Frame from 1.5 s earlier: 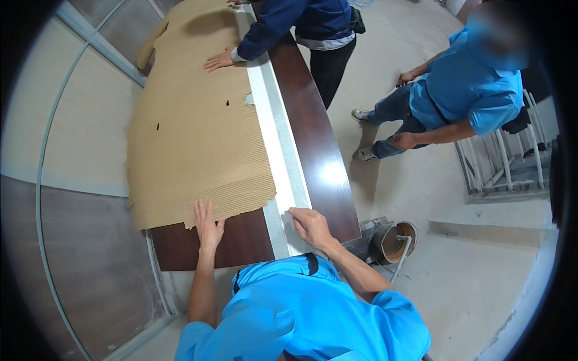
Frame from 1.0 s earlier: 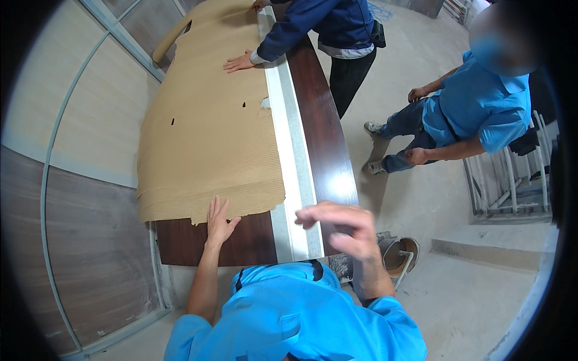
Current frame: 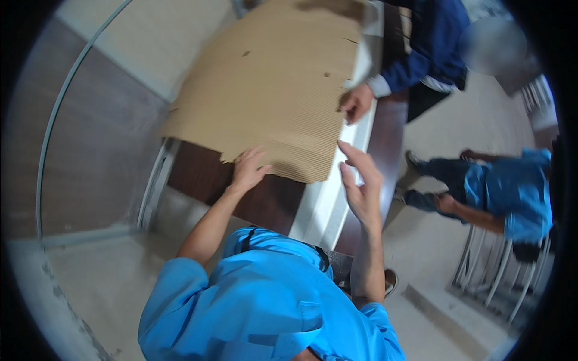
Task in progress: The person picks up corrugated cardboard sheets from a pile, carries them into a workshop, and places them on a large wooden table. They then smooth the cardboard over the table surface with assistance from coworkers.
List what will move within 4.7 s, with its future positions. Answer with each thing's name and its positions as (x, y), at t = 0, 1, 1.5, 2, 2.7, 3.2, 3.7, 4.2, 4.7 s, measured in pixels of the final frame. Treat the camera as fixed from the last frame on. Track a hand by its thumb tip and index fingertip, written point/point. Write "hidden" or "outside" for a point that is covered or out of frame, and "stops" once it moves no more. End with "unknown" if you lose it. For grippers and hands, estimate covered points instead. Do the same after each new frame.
large brown corrugated cardboard sheet: (284, 52) (290, 35) (301, 40) (294, 73) (278, 56) (282, 54) (287, 58) stops
left hand: (268, 168)/(265, 153) (211, 153)/(200, 151) (266, 169)/(258, 142) (267, 183)/(260, 150) (250, 166)/(242, 142) (247, 169)/(235, 136) (242, 167)/(233, 134) (261, 186)/(261, 149) (255, 186)/(260, 149)
right hand: (341, 173)/(342, 154) (304, 183)/(307, 168) (300, 184)/(304, 173) (302, 195)/(301, 181) (306, 205)/(301, 192) (295, 207)/(299, 197) (290, 209)/(295, 192) stops

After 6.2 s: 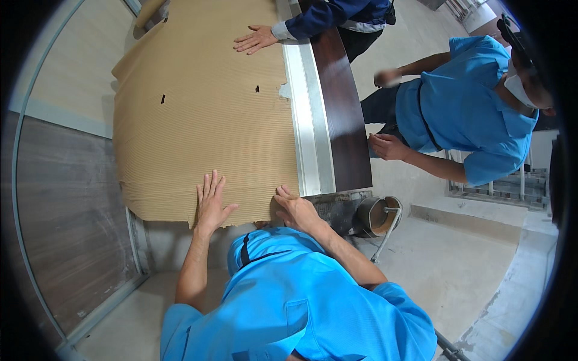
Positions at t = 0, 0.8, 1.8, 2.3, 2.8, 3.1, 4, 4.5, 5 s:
left hand: (234, 206)/(222, 177) (229, 213)/(219, 184) (239, 215)/(226, 191) (234, 216)/(223, 192) (233, 217)/(221, 193) (233, 217)/(221, 193) (246, 220)/(232, 198) stops
right hand: (281, 214)/(277, 196) (273, 217)/(274, 209) (278, 218)/(278, 208) (272, 217)/(275, 207) (273, 219)/(275, 210) (274, 220)/(274, 206) (286, 222)/(283, 212) stops

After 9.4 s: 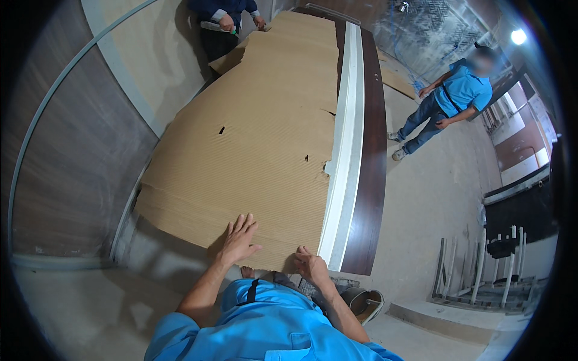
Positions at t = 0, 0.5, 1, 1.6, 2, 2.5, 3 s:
right hand: (298, 265)/(297, 255) (298, 264)/(298, 254) (299, 265)/(299, 254) (299, 265)/(298, 254) (298, 265)/(298, 256) (301, 263)/(302, 256) (393, 276)/(394, 272)

